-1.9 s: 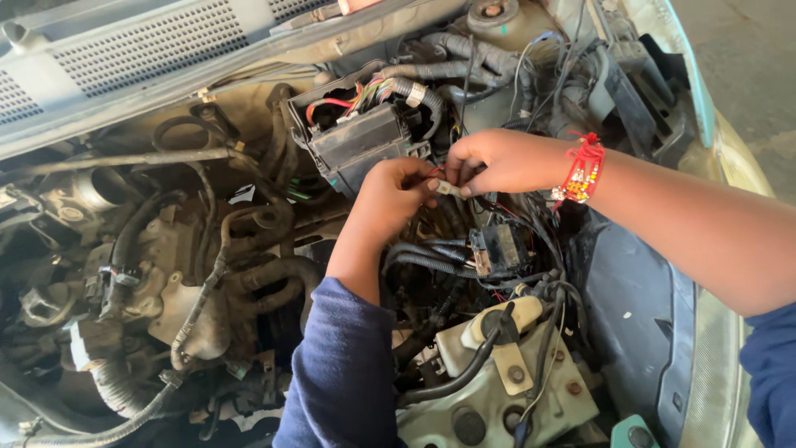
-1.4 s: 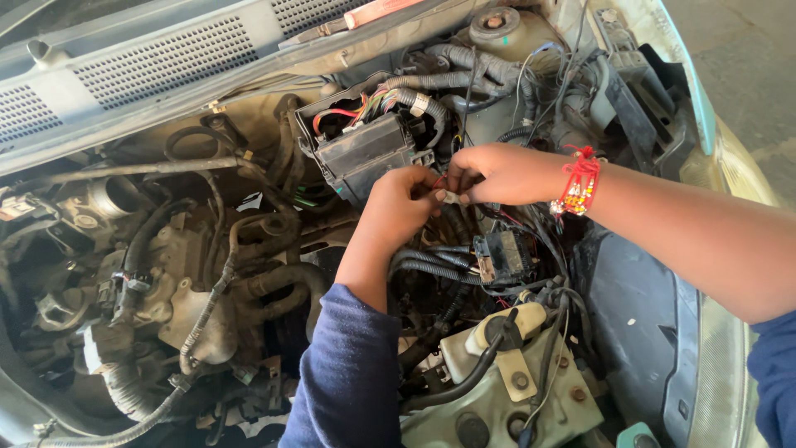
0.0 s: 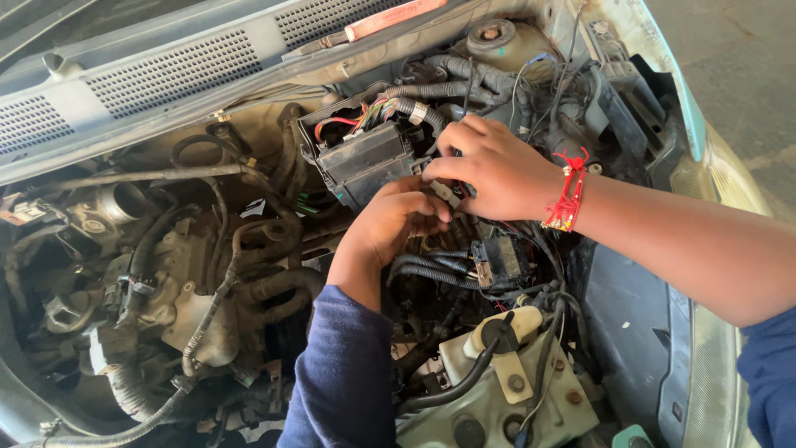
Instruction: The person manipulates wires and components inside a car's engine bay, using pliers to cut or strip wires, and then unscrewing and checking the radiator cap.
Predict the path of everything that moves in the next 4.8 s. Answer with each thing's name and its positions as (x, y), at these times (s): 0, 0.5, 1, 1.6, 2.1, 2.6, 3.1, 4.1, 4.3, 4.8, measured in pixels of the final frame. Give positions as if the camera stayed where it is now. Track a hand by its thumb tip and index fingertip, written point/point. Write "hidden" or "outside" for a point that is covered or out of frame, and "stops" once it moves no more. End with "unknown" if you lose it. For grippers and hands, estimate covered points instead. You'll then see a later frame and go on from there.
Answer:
white wire connector with red and black leads: (444, 192) (446, 191) (449, 193) (456, 221) (443, 218) (432, 214) stops
black plastic fuse box with colored wires: (363, 157) (358, 155) (357, 161) (346, 168) (346, 168) (342, 177) stops
left hand: (428, 203)/(444, 193) (376, 179)/(385, 169) (291, 189)/(301, 178) (277, 249)/(275, 248) (302, 251)/(297, 245) (308, 262)/(300, 253) (307, 266)/(300, 252) stops
right hand: (461, 200)/(432, 177) (461, 209)/(435, 177) (454, 208)/(436, 182) (477, 255)/(433, 223) (472, 260)/(444, 233) (330, 202)/(303, 151) (320, 195)/(307, 153) (327, 193)/(303, 166) (326, 196)/(304, 187) (328, 193)/(310, 184)

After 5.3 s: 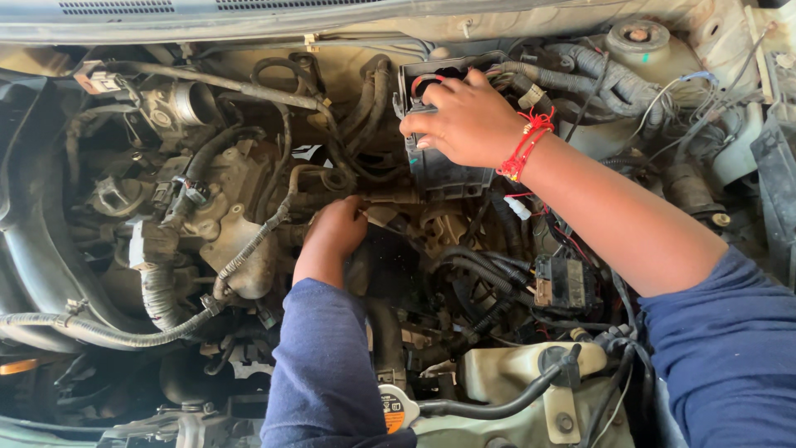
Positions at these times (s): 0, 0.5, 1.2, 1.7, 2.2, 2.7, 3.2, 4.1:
black plastic fuse box with colored wires: (448, 136) (460, 138) (467, 123) (467, 124) (461, 122) (461, 126) (459, 124) (454, 128)
left hand: (365, 214)/(363, 205) (395, 169)/(391, 157) (412, 139)/(403, 123) (402, 153)/(401, 129) (400, 164)/(395, 127) (402, 158)/(399, 129) (397, 163)/(404, 129) (394, 156)/(402, 135)
right hand: (421, 147)/(408, 134) (454, 71)/(454, 60) (520, 132)/(505, 119) (509, 152)/(506, 131) (515, 136)/(499, 124) (526, 132)/(506, 123) stops

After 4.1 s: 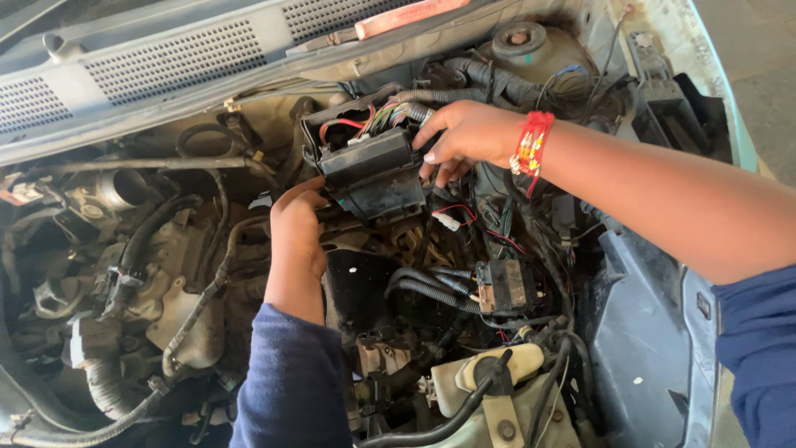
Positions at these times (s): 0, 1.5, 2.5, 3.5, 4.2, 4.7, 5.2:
white wire connector with red and black leads: (446, 220) (446, 220) (476, 202) hidden hidden hidden hidden
left hand: (319, 202)/(325, 178) (656, 418)/(667, 398) (676, 445)/(676, 408) (658, 438)/(675, 404) (662, 444)/(672, 406) outside/(680, 411) outside/(681, 413)
right hand: (433, 156)/(416, 147) (463, 151)/(457, 119) (481, 201)/(471, 197) (502, 281)/(472, 252) (493, 259)/(467, 237) (502, 280)/(467, 253) (495, 265)/(458, 246)

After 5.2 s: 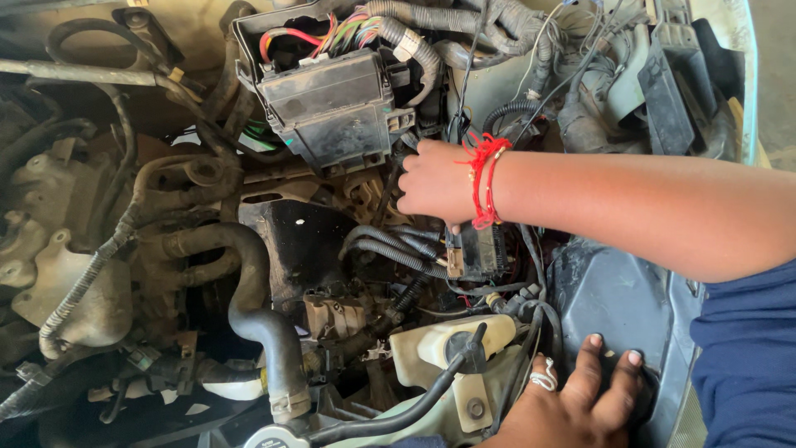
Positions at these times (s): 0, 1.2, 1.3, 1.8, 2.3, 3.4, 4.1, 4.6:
right hand: (459, 231)/(421, 207) (453, 235)/(420, 221) (449, 227)/(418, 216) (433, 227)/(419, 226) (428, 220)/(417, 222) (419, 231)/(412, 232) (421, 225)/(413, 225) (414, 233)/(413, 233)

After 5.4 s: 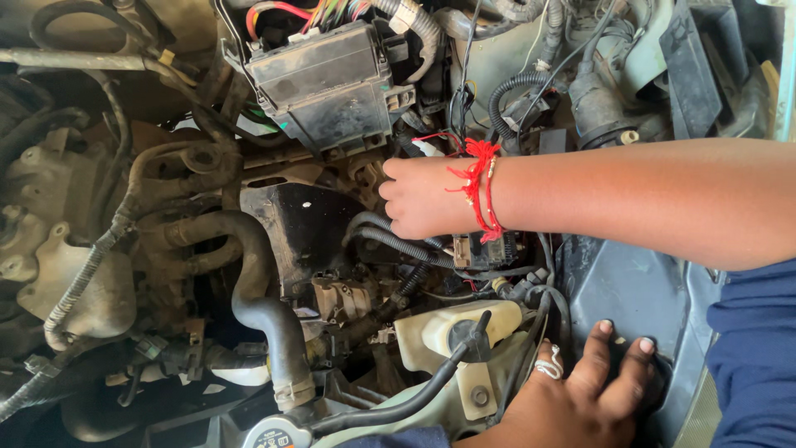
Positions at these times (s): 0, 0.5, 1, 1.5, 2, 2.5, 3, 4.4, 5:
right hand: (425, 217)/(420, 217) (431, 203)/(418, 206) (441, 207)/(427, 204) (441, 212)/(421, 206) (423, 206)/(424, 207) (431, 211)/(431, 211) (432, 213)/(430, 212) (448, 239)/(423, 224) (433, 230)/(413, 216)

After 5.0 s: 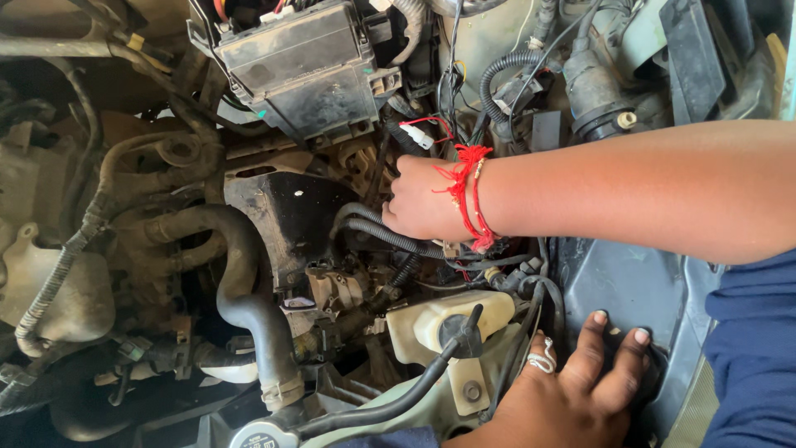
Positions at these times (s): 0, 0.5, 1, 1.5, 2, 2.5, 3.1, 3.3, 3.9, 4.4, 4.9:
left hand: (616, 417)/(632, 365) (616, 418)/(632, 364) (617, 417)/(635, 364) (614, 414)/(633, 367) (614, 419)/(632, 367) (614, 418)/(632, 370) (613, 434)/(650, 390) (639, 442)/(660, 387) outside/(647, 393) outside outside
right hand: (423, 222)/(402, 209) (419, 210)/(407, 203) (417, 203)/(401, 199) (416, 196)/(398, 203) (432, 206)/(406, 204) (431, 205)/(407, 205) (412, 216)/(413, 198) (415, 267)/(426, 214) (543, 144)/(542, 47) (547, 51)/outside (563, 67)/(552, 8)

